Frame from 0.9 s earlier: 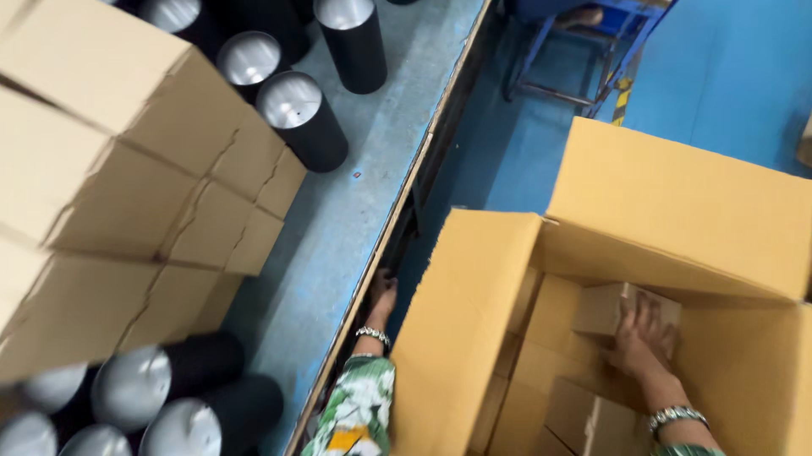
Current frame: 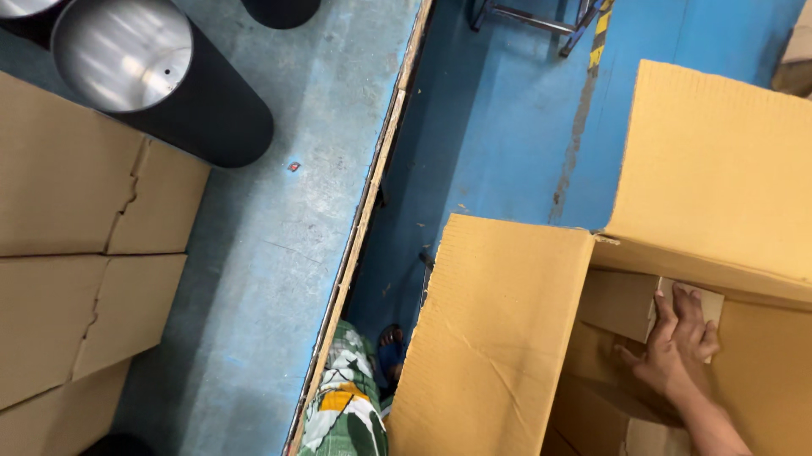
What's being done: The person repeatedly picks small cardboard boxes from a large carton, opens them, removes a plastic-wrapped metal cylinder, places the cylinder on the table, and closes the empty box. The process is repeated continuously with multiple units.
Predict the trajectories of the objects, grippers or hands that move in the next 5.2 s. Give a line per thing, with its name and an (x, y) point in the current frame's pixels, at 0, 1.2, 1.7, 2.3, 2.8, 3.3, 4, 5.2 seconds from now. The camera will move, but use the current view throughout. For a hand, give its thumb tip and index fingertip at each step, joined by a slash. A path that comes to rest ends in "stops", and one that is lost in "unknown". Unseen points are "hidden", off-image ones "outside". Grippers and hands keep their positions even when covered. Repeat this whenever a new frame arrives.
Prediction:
small cardboard box: (650, 310) (630, 315) outside outside outside outside outside outside
left hand: (364, 241)/(353, 236) outside outside outside outside outside outside outside
right hand: (609, 344)/(662, 280) (612, 351)/(624, 268) outside outside outside outside unknown

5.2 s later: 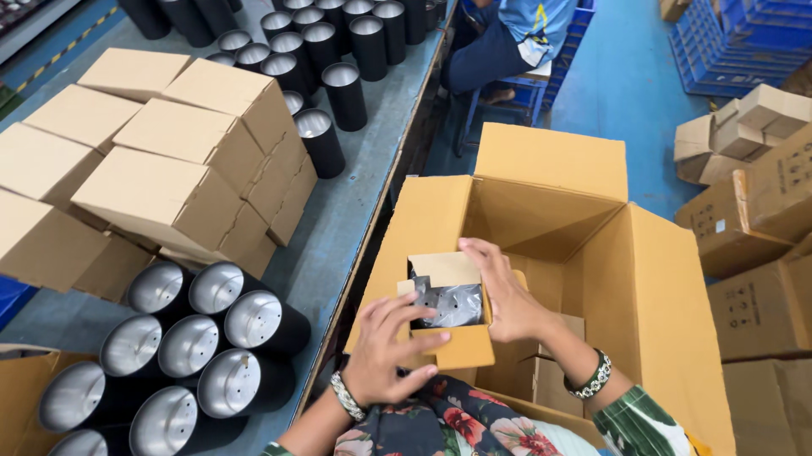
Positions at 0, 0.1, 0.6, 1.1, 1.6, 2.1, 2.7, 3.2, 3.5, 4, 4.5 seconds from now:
small cardboard box: (449, 308) (449, 306) (451, 296) (441, 295) (441, 300) (429, 294) (451, 302) (473, 269) (457, 254) (464, 270) (413, 303)
black metal cylinder: (449, 305) (451, 306) (451, 295) (436, 286) (442, 296) (425, 281) (403, 271) (227, 336) outside outside hidden
clear plastic bag: (453, 304) (455, 306) (449, 292) (435, 276) (440, 292) (426, 272) (401, 273) (424, 284) (430, 237) (414, 281) hidden
left hand: (430, 362)/(443, 336) (433, 338)/(437, 301) (445, 229)/(447, 230) (456, 306)/(445, 308) (451, 286)/(453, 291) (451, 308)/(435, 301) (405, 315)/(393, 303) (231, 419)/(189, 414) outside (241, 402)/(160, 385) (477, 323)/(485, 304)
right hand: (460, 326)/(461, 243) (458, 324)/(464, 244) (461, 331)/(477, 257) (453, 328)/(465, 245) (453, 324)/(464, 248) (444, 316)/(445, 241) (474, 317)/(456, 259) (492, 301)/(490, 271) (482, 291)/(478, 249) (482, 299)/(475, 266) (444, 332)/(454, 245)

